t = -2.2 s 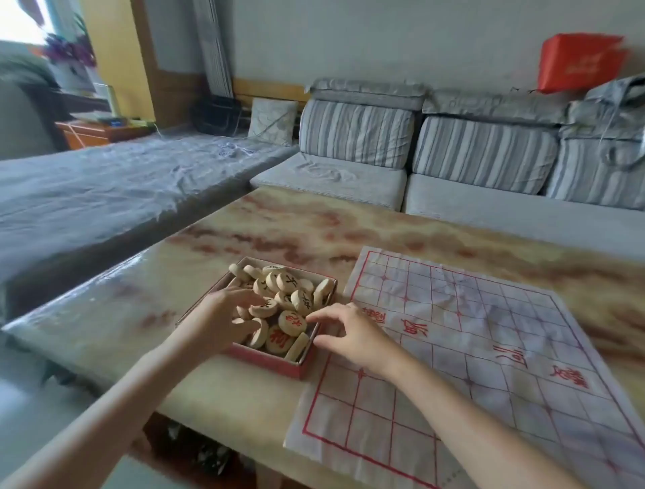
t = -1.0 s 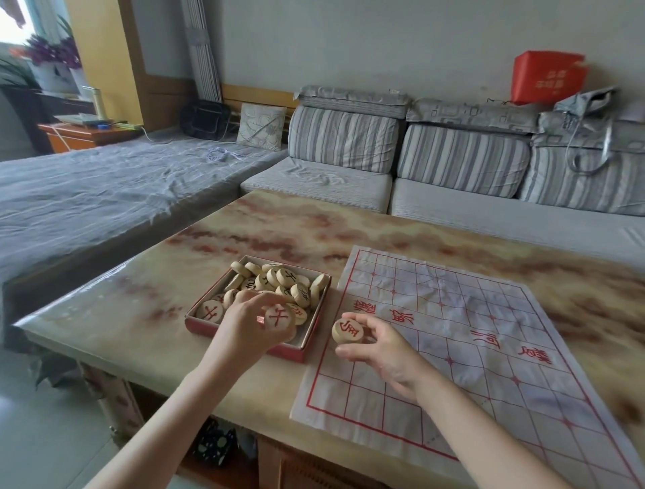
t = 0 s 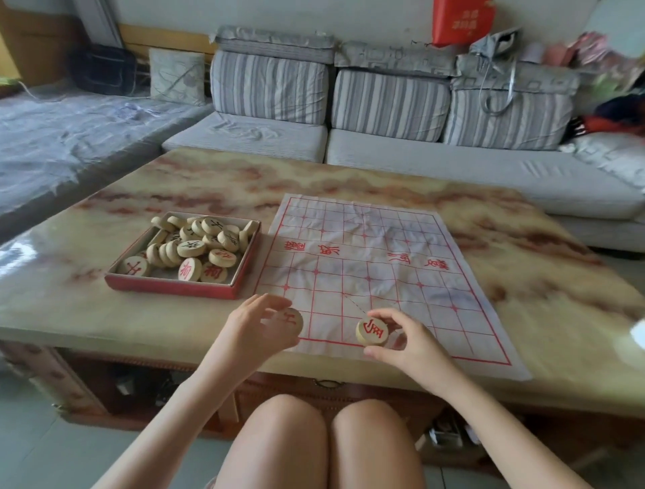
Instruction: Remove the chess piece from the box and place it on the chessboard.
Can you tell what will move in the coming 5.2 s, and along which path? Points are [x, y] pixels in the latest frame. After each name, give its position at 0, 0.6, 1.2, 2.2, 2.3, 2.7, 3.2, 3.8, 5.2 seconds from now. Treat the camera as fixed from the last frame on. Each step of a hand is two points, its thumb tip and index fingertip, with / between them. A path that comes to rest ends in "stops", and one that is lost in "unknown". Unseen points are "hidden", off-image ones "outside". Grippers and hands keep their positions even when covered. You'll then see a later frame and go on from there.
wooden chess piece, red horse: [372, 331] [487, 354] [479, 355] stops
wooden chess piece, red advisor: [288, 321] [389, 342] [378, 344] [410, 345] stops
wooden chess piece, red elephant: [190, 270] [190, 270] [190, 270] [190, 270] [190, 270] [190, 270] [184, 266] [175, 260] [350, 300]
wooden chess piece, red cannon: [222, 258] [222, 258] [222, 258] [222, 258] [222, 258] [222, 258] [226, 260] [223, 265] [457, 309]
left hand: [297, 339]/[293, 304] [401, 358]/[396, 322] [389, 360]/[385, 326] [387, 332]/[379, 301] [346, 313]/[341, 288] [202, 273]/[199, 262] [206, 267]/[185, 268] [192, 258]/[184, 240] [360, 318]/[353, 284]
right hand: [363, 349]/[366, 315] [474, 371]/[481, 338] [470, 371]/[479, 334] [422, 342]/[423, 315] [397, 329]/[398, 302] [275, 278]/[277, 260] [210, 258]/[230, 246] [207, 273]/[224, 251] [450, 322]/[456, 297]

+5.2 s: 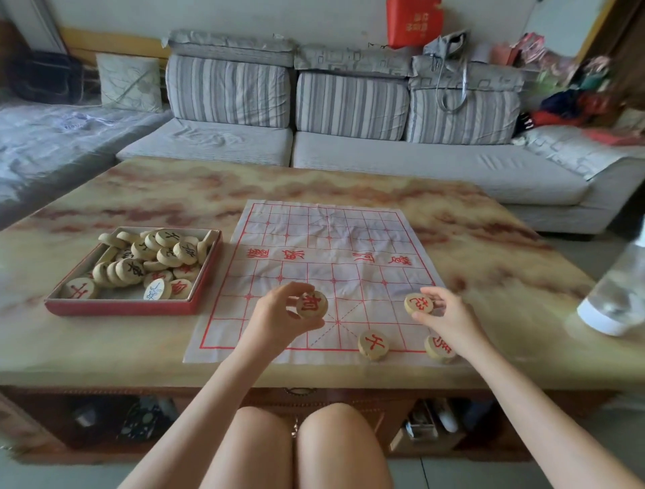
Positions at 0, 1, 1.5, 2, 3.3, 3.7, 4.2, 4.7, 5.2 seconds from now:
wooden chess piece, red elephant: [311, 305] [391, 328] [410, 344] stops
wooden chess piece, red elephant: [178, 289] [178, 289] [178, 289] [178, 289] [177, 289] [185, 271] [264, 311] [275, 340] [272, 342]
wooden chess piece, black soldier: [156, 290] [156, 290] [156, 290] [156, 290] [130, 279] [124, 280] [184, 282] [218, 302] [241, 282]
left hand: [323, 322]/[314, 288] [405, 343]/[395, 305] [426, 361]/[415, 315] [300, 298]/[298, 280] [152, 276]/[136, 262] [146, 278]/[133, 259] [198, 286]/[189, 260] [234, 310]/[223, 283] [253, 292]/[244, 266]
right hand: [412, 317]/[417, 291] [435, 303]/[435, 286] [437, 318]/[435, 298] [364, 304]/[361, 283] [164, 288]/[180, 273] [175, 280]/[188, 256] [255, 327]/[257, 296] [264, 355]/[269, 322] [279, 317]/[282, 295]

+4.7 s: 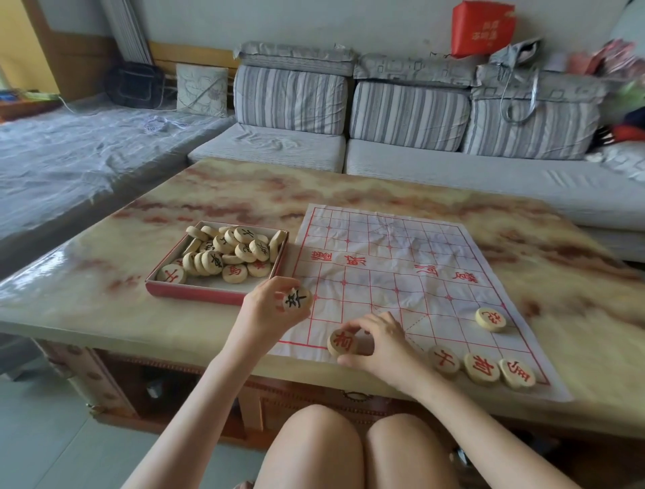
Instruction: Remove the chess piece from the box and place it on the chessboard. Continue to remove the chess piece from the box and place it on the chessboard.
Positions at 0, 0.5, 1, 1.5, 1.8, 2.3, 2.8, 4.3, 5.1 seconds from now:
wooden chess piece, black soldier: [295, 299] [314, 283] [346, 239] stops
wooden chess piece, black soldier: hidden hidden [262, 247] [262, 247] [262, 247] [262, 246] [254, 242] [292, 247] [424, 250]
wooden chess piece, black soldier: hidden hidden hidden hidden hidden hidden hidden [330, 253] [468, 256]
left hand: [310, 309]/[300, 282] [324, 293]/[316, 268] [354, 240]/[344, 225] [354, 239]/[342, 222] [349, 234]/[349, 227] [266, 256]/[268, 238] [258, 254]/[255, 230] [301, 261]/[293, 236] [431, 256]/[424, 239]
right hand: [335, 356]/[339, 324] [351, 321]/[352, 300] [377, 265]/[370, 255] [378, 270]/[373, 261] [378, 271]/[373, 260] [356, 284]/[349, 276] [316, 272]/[311, 260] [322, 262]/[328, 243] [457, 264]/[465, 250]

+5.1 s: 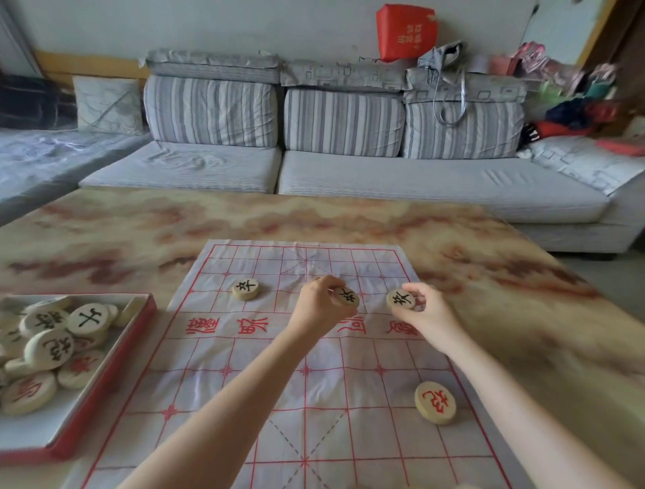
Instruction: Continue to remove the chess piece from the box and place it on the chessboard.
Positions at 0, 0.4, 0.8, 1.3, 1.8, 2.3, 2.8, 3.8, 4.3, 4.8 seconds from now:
wooden chess piece, black soldier: [346, 297] [362, 291] stops
wooden chess piece, black soldier: [401, 300] [422, 291] [417, 291] stops
wooden chess piece, black cannon: [50, 348] [50, 348] [50, 348] [50, 348] [47, 351] [44, 354] outside [14, 379] [131, 401] [252, 342]
wooden chess piece, black advisor: [89, 319] [89, 319] [89, 319] [89, 319] [90, 319] [91, 319] [93, 319] [188, 346] [274, 356] [334, 331]
left hand: [355, 307]/[345, 281] [368, 300]/[359, 277] [368, 291]/[358, 271] [347, 293]/[341, 276] [134, 302]/[142, 286] [54, 371]/[79, 333] [18, 372]/[3, 330] [79, 376]/[65, 340] [183, 394]/[175, 348] [274, 350]/[267, 314]
right hand: [390, 311]/[399, 289] [411, 300]/[421, 285] [412, 297]/[420, 287] [387, 297]/[388, 279] [240, 336]/[238, 310] [134, 355]/[139, 327] [78, 341]/[85, 291] [167, 371]/[179, 330] [258, 378]/[269, 331] [324, 347]/[333, 312]

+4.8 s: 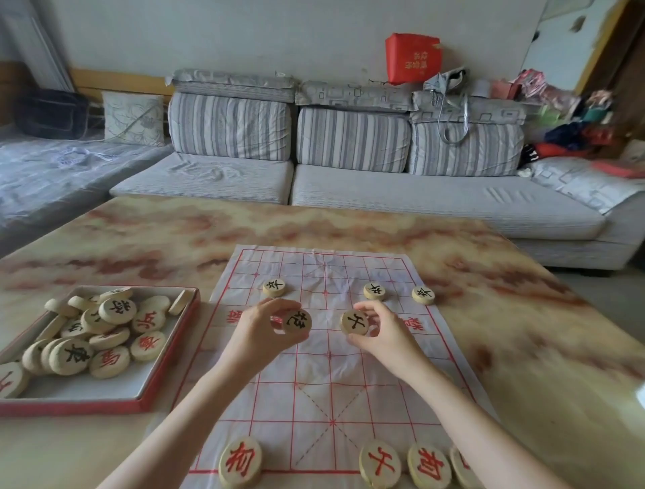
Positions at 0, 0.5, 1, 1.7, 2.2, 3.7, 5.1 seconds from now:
wooden chess piece, black cannon: [296, 322] [321, 276] [316, 271] [354, 265] [391, 277] stops
wooden chess piece, black advisor: [354, 322] [359, 269] [347, 249] stops
wooden chess piece, black horse: hidden hidden hidden hidden hidden [112, 311] [67, 336]
left hand: [307, 333]/[301, 305] [330, 282]/[323, 261] [323, 279]/[317, 259] [362, 269]/[354, 255] [399, 282]/[389, 266] [112, 332]/[125, 309] [77, 361]/[64, 319]
right hand: [346, 334]/[353, 306] [352, 274]/[358, 256] [341, 255]/[349, 241] [393, 246]/[390, 242] [410, 260]/[403, 253] [196, 324]/[190, 310] [88, 345]/[107, 307]

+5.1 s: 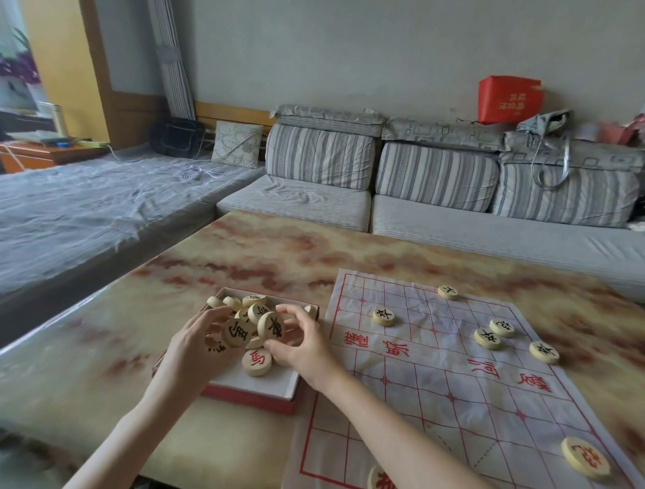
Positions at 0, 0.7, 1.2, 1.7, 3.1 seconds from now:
wooden chess piece, black horse: [238, 332] [313, 360] [356, 418] [328, 477] [491, 294]
wooden chess piece, black chariot: [270, 327] [365, 362] [432, 423] outside [533, 306]
left hand: [243, 355]/[237, 317] [306, 379]/[304, 336] [343, 421]/[341, 378] [320, 470]/[316, 418] [493, 299]/[482, 289]
right hand: [259, 343]/[270, 313] [343, 366]/[350, 329] [397, 413]/[397, 373] [399, 481]/[395, 429] [517, 309]/[529, 300]

